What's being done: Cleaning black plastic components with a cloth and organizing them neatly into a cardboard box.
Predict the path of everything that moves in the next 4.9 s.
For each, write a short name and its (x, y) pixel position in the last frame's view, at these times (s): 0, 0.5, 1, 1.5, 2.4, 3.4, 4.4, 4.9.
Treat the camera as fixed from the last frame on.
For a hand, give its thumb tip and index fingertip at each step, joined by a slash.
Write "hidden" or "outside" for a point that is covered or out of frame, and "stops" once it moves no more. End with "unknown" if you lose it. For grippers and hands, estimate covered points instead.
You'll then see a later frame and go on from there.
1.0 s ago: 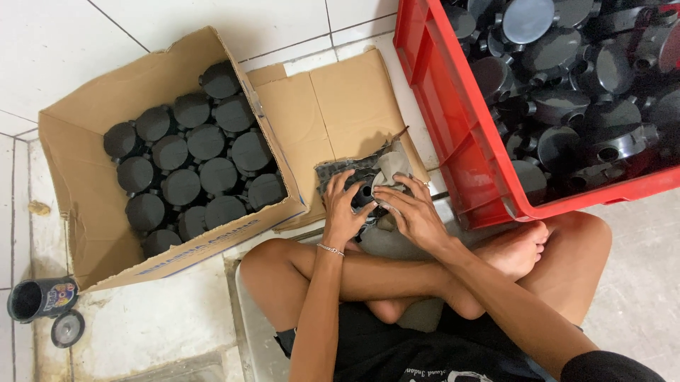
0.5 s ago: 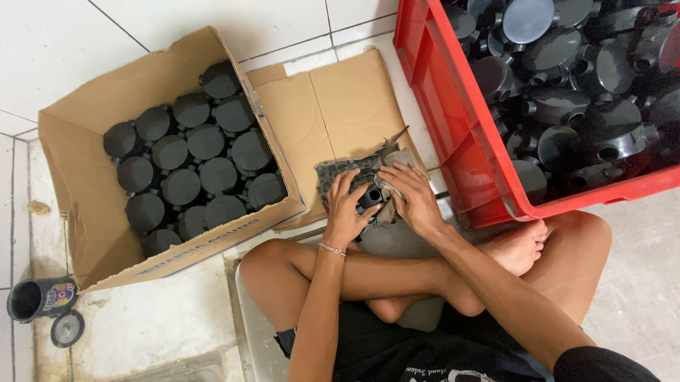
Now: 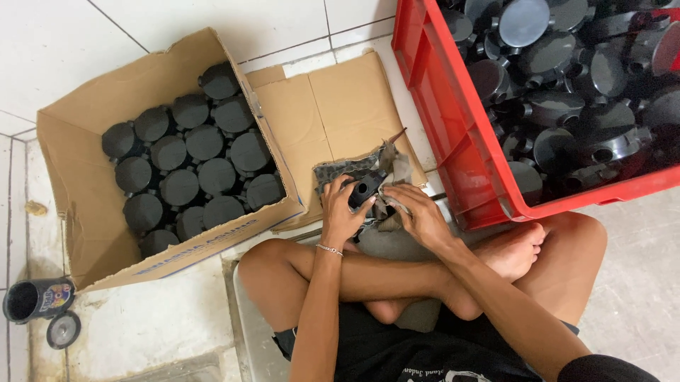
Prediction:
left hand: (375, 198)/(362, 185) (377, 202)/(368, 183) (368, 192)/(356, 179) (376, 202)/(362, 181) (378, 201)/(366, 186) (377, 200)/(364, 185) (370, 197)/(337, 174) (368, 208)/(342, 179)
right hand: (392, 203)/(382, 193) (386, 190)/(377, 177) (410, 185)/(407, 172) (401, 180)/(396, 166) (399, 185)/(393, 174) (395, 188)/(388, 175) (401, 181)/(403, 168) (370, 183)/(363, 170)

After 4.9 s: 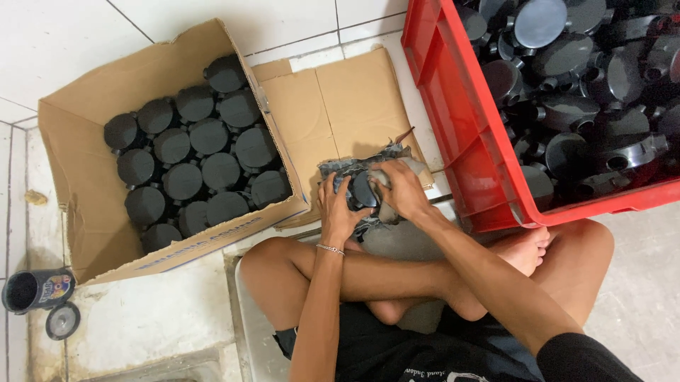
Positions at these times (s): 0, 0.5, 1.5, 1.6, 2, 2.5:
grey-beige wiping cloth: (395, 180) (394, 182) (400, 179) (400, 180) (380, 169) (400, 185)
right hand: (377, 182)/(370, 168) (385, 214)/(375, 198) (391, 209)/(383, 195) (389, 202)/(385, 187) (364, 199)/(355, 190) (391, 209)/(388, 197)

